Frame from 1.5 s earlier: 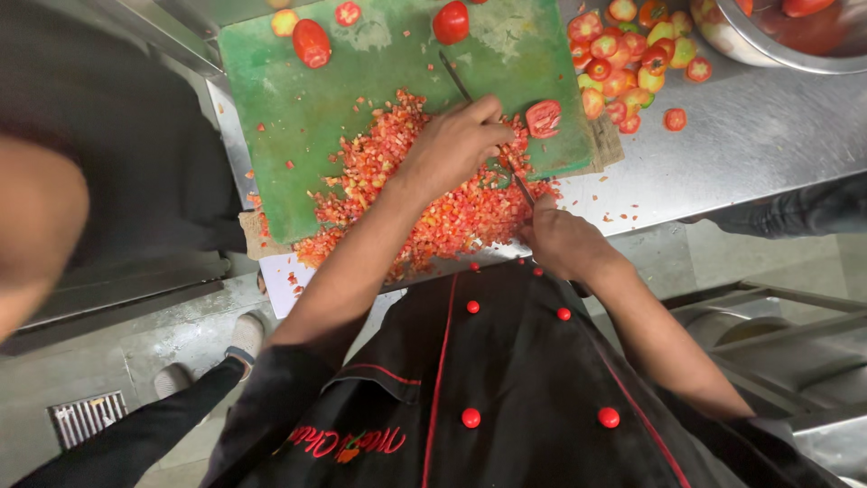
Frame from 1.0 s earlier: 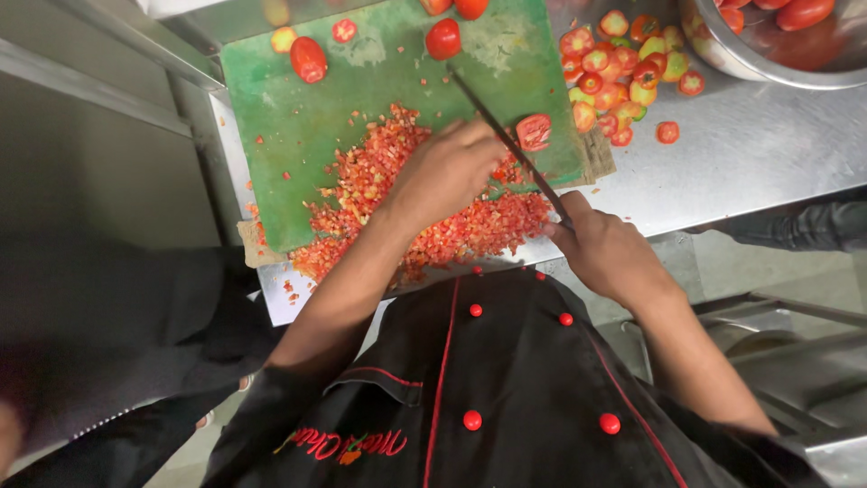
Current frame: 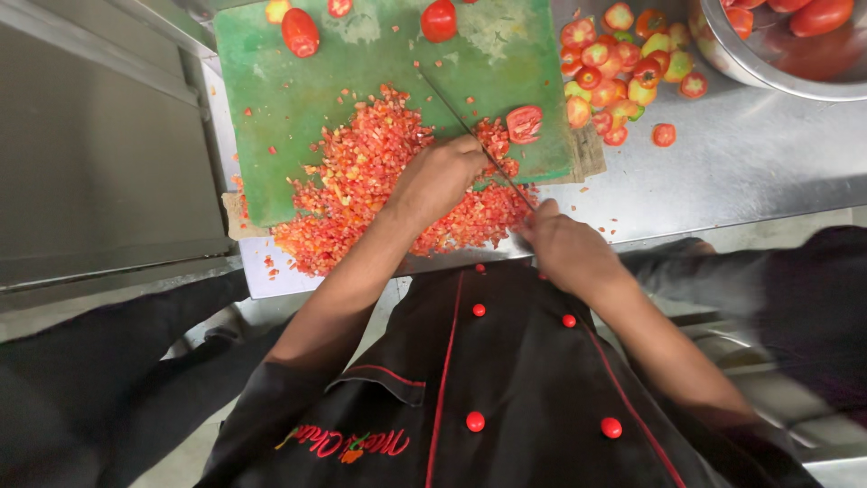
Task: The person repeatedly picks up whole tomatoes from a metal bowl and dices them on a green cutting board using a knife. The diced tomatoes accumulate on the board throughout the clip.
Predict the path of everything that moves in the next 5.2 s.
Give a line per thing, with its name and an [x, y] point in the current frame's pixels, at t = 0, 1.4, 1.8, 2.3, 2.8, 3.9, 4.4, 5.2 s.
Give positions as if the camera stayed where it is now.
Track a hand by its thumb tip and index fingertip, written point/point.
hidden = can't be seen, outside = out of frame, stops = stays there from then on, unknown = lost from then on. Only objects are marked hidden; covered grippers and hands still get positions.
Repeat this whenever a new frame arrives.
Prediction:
long kitchen knife: [488, 155] [511, 153] [502, 155] [512, 141] [628, 166] [541, 159] [542, 190] [536, 182]
sliced tomato half: [524, 123] [524, 123] [524, 123] [524, 123] [551, 115] [506, 145] [488, 152] [497, 150]
left hand: [470, 172]/[480, 168] [490, 179]/[489, 163] [490, 172]/[485, 168] [452, 122]/[455, 102] [556, 131]/[542, 93] [520, 155]/[512, 116] [492, 168]/[488, 151] [501, 171]/[490, 159]
right hand: [521, 231]/[549, 224] [554, 241]/[577, 221] [545, 245]/[570, 232] [547, 241]/[568, 226] [618, 257]/[645, 235] [564, 241]/[577, 205] [582, 269]/[611, 260] [579, 263]/[608, 247]

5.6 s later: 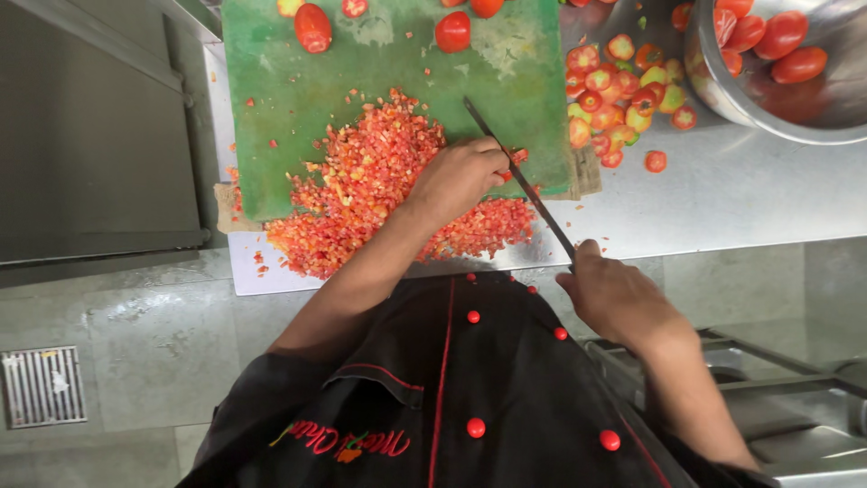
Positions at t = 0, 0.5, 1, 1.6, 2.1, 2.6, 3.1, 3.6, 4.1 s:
long kitchen knife: [527, 188] [515, 180] [503, 164] [503, 171] [522, 160] [503, 172] [495, 182] [541, 181] [554, 152]
sliced tomato half: [505, 167] [510, 165] [511, 164] [520, 165] [517, 166] [509, 159] [508, 164] [523, 153] hidden
red plum tomato: [313, 28] [313, 28] [313, 28] [313, 28] [313, 28] [313, 28] [313, 28] [313, 28] [338, 33]
left hand: [501, 183]/[498, 174] [502, 183]/[502, 175] [491, 179]/[503, 174] [502, 172]/[515, 167] [503, 177]/[514, 167] [489, 181]/[494, 178] [468, 177]/[488, 160] [475, 275]/[462, 244] outside
right hand: [563, 274]/[586, 258] [534, 262]/[550, 258] [527, 245]/[551, 236] [525, 241]/[555, 237] [553, 237]/[576, 230] [530, 257]/[549, 246] [529, 261]/[550, 251] [569, 276]/[585, 237] [563, 263]/[587, 227]

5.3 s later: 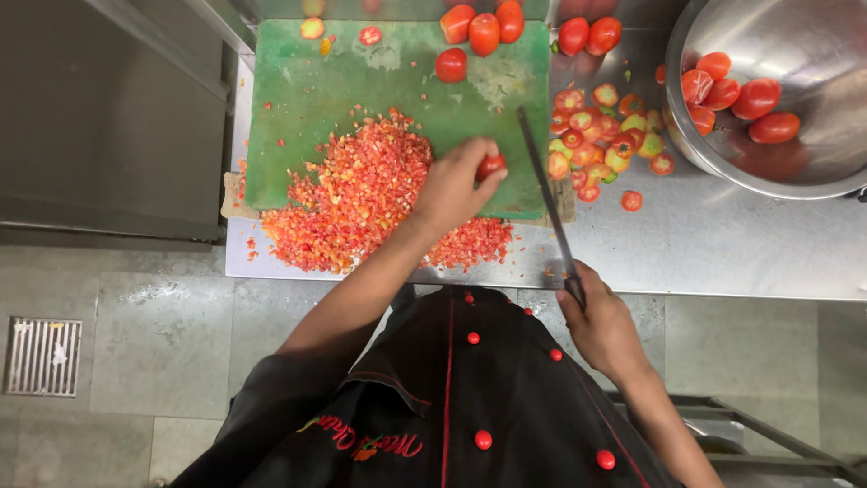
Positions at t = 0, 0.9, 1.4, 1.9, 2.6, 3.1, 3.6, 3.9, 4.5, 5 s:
long kitchen knife: [550, 203] [518, 196] [532, 206] [530, 206] [576, 180] [594, 188] [531, 213] [523, 198] [527, 203] [521, 192]
red plum tomato: [489, 167] [497, 173] [495, 174] [495, 175] [502, 177] stops
left hand: [502, 170]/[490, 147] [499, 193]/[499, 169] [500, 190]/[496, 166] [504, 192]/[497, 168] [496, 234]/[485, 210] [421, 276]/[448, 324] [509, 202]/[510, 155] [511, 199]/[506, 161] [505, 185]/[506, 167] [505, 183]/[505, 165]
right hand: [561, 295]/[573, 263] [542, 280]/[561, 277] [559, 299]/[581, 295] [556, 293]/[575, 286] [575, 282]/[597, 285] [581, 287]/[596, 293] [546, 293]/[566, 289] [531, 279]/[551, 278] [540, 281]/[564, 264] [536, 273]/[557, 266]

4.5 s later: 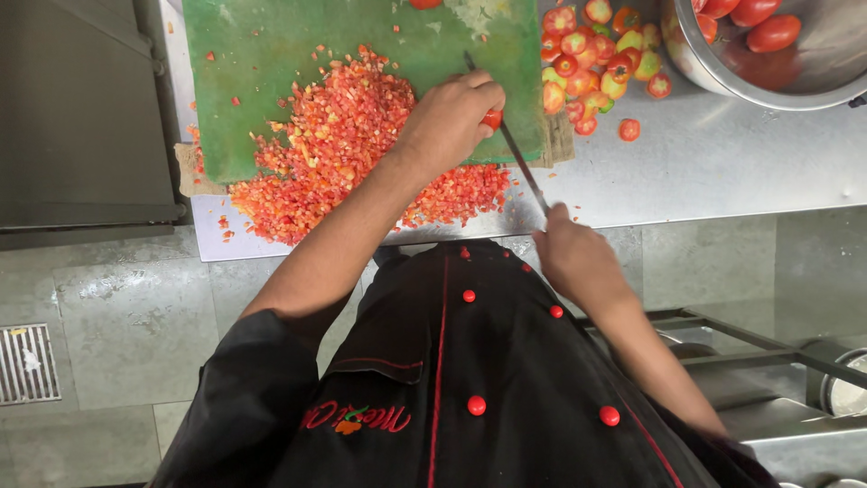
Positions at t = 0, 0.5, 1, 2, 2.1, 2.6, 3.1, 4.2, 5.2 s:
long kitchen knife: [515, 149] [507, 137] [517, 145] [561, 159] [535, 164] [540, 180] [522, 159] [522, 149] [527, 160]
left hand: [490, 131]/[490, 109] [490, 129]/[489, 107] [493, 131]/[489, 107] [480, 129]/[515, 96] [488, 130]/[514, 95] [489, 140]/[487, 115] [494, 143]/[491, 113] [495, 143]/[494, 99] [493, 129]/[489, 113]
right hand: [534, 231]/[557, 211] [530, 224]/[551, 214] [542, 234]/[567, 228] [566, 255]/[589, 250] [549, 255]/[573, 250] [574, 279]/[599, 275] [549, 247]/[572, 237] [540, 246]/[567, 240] [556, 254]/[581, 245]

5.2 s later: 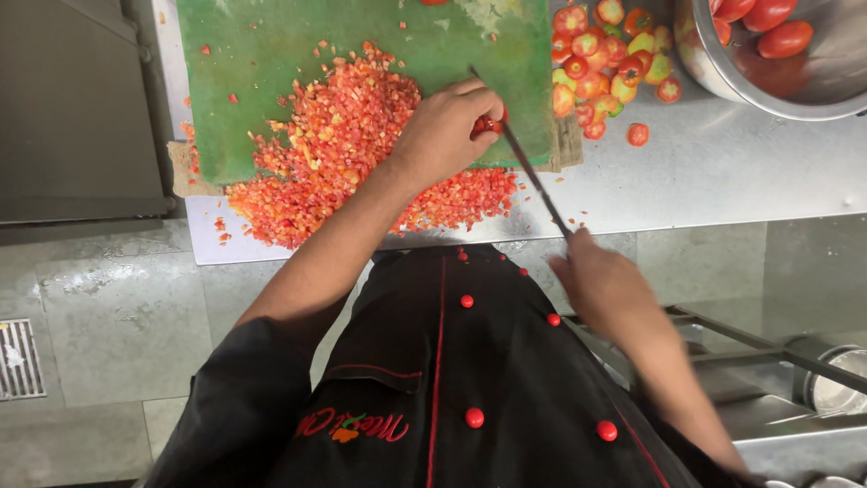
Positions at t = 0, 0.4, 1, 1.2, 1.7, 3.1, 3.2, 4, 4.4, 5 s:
long kitchen knife: [527, 165] [530, 167] [518, 182] [516, 162] [503, 158] [493, 137] [520, 164] [513, 155] [509, 154] [483, 137]
red plum tomato: [488, 125] [486, 124] [509, 108] [531, 107] stops
sliced tomato half: hidden hidden [485, 127] [479, 135] [478, 137] [490, 135] [493, 137] [500, 139] stops
left hand: [494, 135]/[490, 119] [495, 137]/[487, 121] [491, 139]/[487, 90] [471, 141]/[477, 107] [482, 151]/[478, 130] [490, 154]/[482, 139] [492, 155]/[484, 136] [493, 157]/[487, 143] [486, 149]/[491, 144] [483, 152]/[486, 149]
right hand: [554, 260]/[580, 252] [561, 269]/[586, 259] [529, 263]/[544, 265] [542, 259]/[554, 244] [529, 250]/[551, 232] [521, 225]/[545, 216] [560, 255]/[585, 241] [547, 248]/[571, 218] [545, 248]/[570, 229] [506, 231]/[526, 224]

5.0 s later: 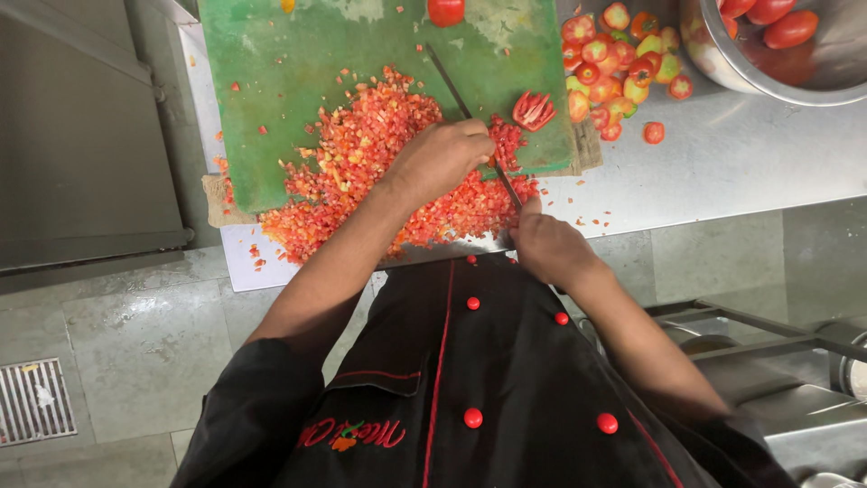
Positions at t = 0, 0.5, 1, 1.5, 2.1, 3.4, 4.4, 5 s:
long kitchen knife: [484, 144] [508, 151] [503, 148] [492, 164] [471, 157] [495, 159] [528, 145] [547, 164]
red plum tomato: [534, 111] [534, 111] [534, 111] [534, 111] [534, 111] [534, 111] [534, 111] [515, 59]
sliced tomato half: [499, 144] [493, 159] [486, 150] [484, 144] [485, 146] [496, 141] [520, 132] [520, 132]
left hand: [483, 158]/[486, 155] [472, 148]/[495, 134] [459, 168]/[476, 159] [457, 166]/[472, 161] [461, 169]/[470, 167] [486, 164]/[485, 157] [500, 49]/[488, 3] [518, 64]/[499, 57]
right hand: [513, 233]/[533, 225] [540, 234]/[567, 223] [543, 236]/[568, 221] [543, 246]/[561, 223] [515, 236]/[530, 219] [532, 252]/[550, 221] [549, 229]/[562, 190] [547, 272]/[561, 237]

